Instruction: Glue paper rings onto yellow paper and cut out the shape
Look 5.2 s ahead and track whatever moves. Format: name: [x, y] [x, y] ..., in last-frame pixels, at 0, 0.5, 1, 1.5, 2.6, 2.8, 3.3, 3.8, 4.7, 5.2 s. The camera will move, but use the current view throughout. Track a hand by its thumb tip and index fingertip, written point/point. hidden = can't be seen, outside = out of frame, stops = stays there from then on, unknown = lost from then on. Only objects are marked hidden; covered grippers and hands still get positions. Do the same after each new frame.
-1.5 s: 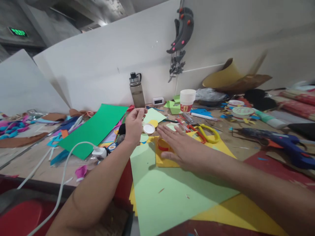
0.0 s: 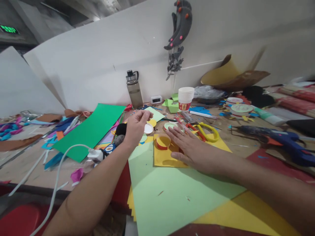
yellow paper with two glued rings: [166, 155] [166, 155] [175, 152] [172, 156] [170, 130] [170, 126] [171, 121] [171, 120] [183, 141] [178, 123]
left hand: [151, 110]/[154, 116] [170, 148]/[172, 136] [170, 147]/[170, 137] [171, 147]/[170, 137] [162, 128]/[160, 112] [162, 125]/[159, 107] [149, 106]/[157, 109] [156, 113]/[160, 114] [165, 121]/[170, 121] [151, 111]/[162, 114]
right hand: [170, 152]/[165, 130] [176, 132]/[173, 116] [176, 132]/[171, 117] [170, 146]/[168, 127] unknown

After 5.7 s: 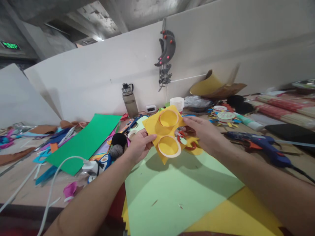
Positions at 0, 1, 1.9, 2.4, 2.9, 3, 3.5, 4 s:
yellow paper with two glued rings: [166, 132] [172, 140] [174, 143] [169, 139] [167, 142] [168, 142] [167, 140] [166, 139]
left hand: [160, 135]/[160, 127] [168, 140]/[168, 133] [167, 141]/[166, 133] [160, 137]/[160, 126] [164, 137]/[161, 124] [164, 136]/[163, 124] [163, 135]/[161, 122] [164, 135]/[161, 123]

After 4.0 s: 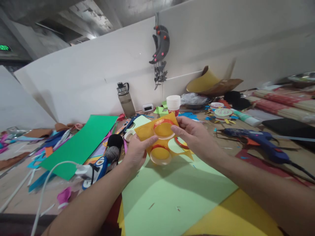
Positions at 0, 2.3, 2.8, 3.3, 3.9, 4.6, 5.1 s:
yellow paper with two glued rings: [162, 140] [170, 182] stops
white paper ring: [129, 136] hidden [133, 122] [130, 122] [129, 122] [126, 120] [126, 121]
red ring with light green base: hidden [161, 136] [164, 134] [164, 133] [143, 150] [142, 157] [142, 157]
left hand: [160, 136]/[156, 123] [131, 136]/[134, 136] [135, 123]/[133, 125] [132, 121]/[131, 125] [131, 121]/[130, 123] [128, 120]/[127, 121] [128, 120]/[127, 121]
right hand: [170, 125]/[165, 121] [167, 134]/[164, 138] [169, 136]/[168, 140] [168, 138]/[169, 140] [149, 155]/[147, 157] unknown

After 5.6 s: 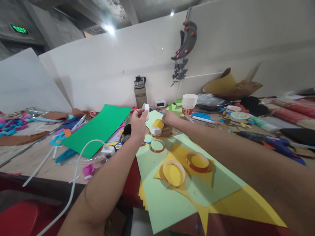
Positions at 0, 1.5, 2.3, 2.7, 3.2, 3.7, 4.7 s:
white round paper cup base: [156, 131] hidden hidden [207, 116] stops
yellow paper circle: hidden hidden hidden [205, 141] [202, 136] [191, 131] [203, 137]
yellow-handled scissors: [208, 132] [208, 132] [207, 125] [213, 124] stops
red-handled scissors: [197, 134] [197, 134] [202, 129] [206, 128] stops

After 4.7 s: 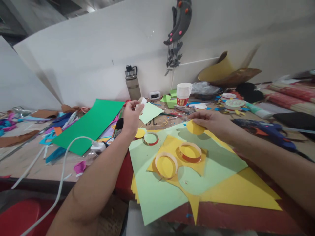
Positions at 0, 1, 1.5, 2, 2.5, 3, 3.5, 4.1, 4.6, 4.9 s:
yellow paper with two glued rings: [178, 161] [176, 167] [177, 163] [178, 160] [176, 157] stops
yellow paper circle: [195, 127] [193, 133] [193, 133] [193, 133] [193, 132] [193, 131] [194, 129] [194, 129] [193, 128] [197, 123]
left hand: [143, 103]/[139, 103] [145, 104]/[140, 103] [145, 104]/[141, 104] [145, 104]/[142, 102] [146, 104]/[142, 102] [146, 103]/[143, 103] [146, 103]/[143, 103] [134, 96]/[136, 99] [146, 103]/[138, 99] [151, 109]/[141, 99]
right hand: [192, 119]/[188, 120] [168, 177]/[155, 158] [170, 166]/[161, 139] [192, 124]/[189, 123] [193, 156]/[181, 138] [195, 127]/[194, 125] [195, 126]/[193, 124] [194, 125]/[193, 125] [195, 124]/[193, 122] [198, 120]/[198, 118]

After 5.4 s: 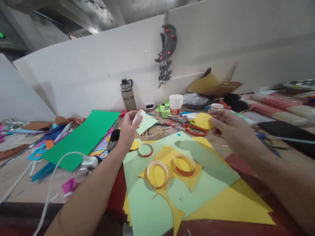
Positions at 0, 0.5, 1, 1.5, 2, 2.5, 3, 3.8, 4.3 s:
white paper ring: [138, 117] [137, 116] [139, 114] [139, 114] [136, 117] [137, 117] [137, 117] [142, 121] [144, 124]
yellow paper circle: [204, 121] [210, 117] [192, 137] [191, 140] [190, 137] [190, 137] [186, 138] [175, 144] [178, 134]
left hand: [142, 115]/[138, 113] [137, 113]/[137, 113] [138, 113]/[137, 113] [138, 113]/[137, 113] [142, 117]/[134, 111] [143, 118]/[135, 112] [139, 115]/[135, 113] [148, 122]/[142, 117] [150, 127]/[143, 117]
right hand: [206, 119]/[206, 116] [214, 115]/[215, 111] [194, 132]/[189, 131] [191, 145]/[188, 134] [188, 142]/[188, 130] [188, 141]/[188, 130] [186, 142]/[185, 132] [177, 149]/[171, 137] [176, 138]/[176, 128]

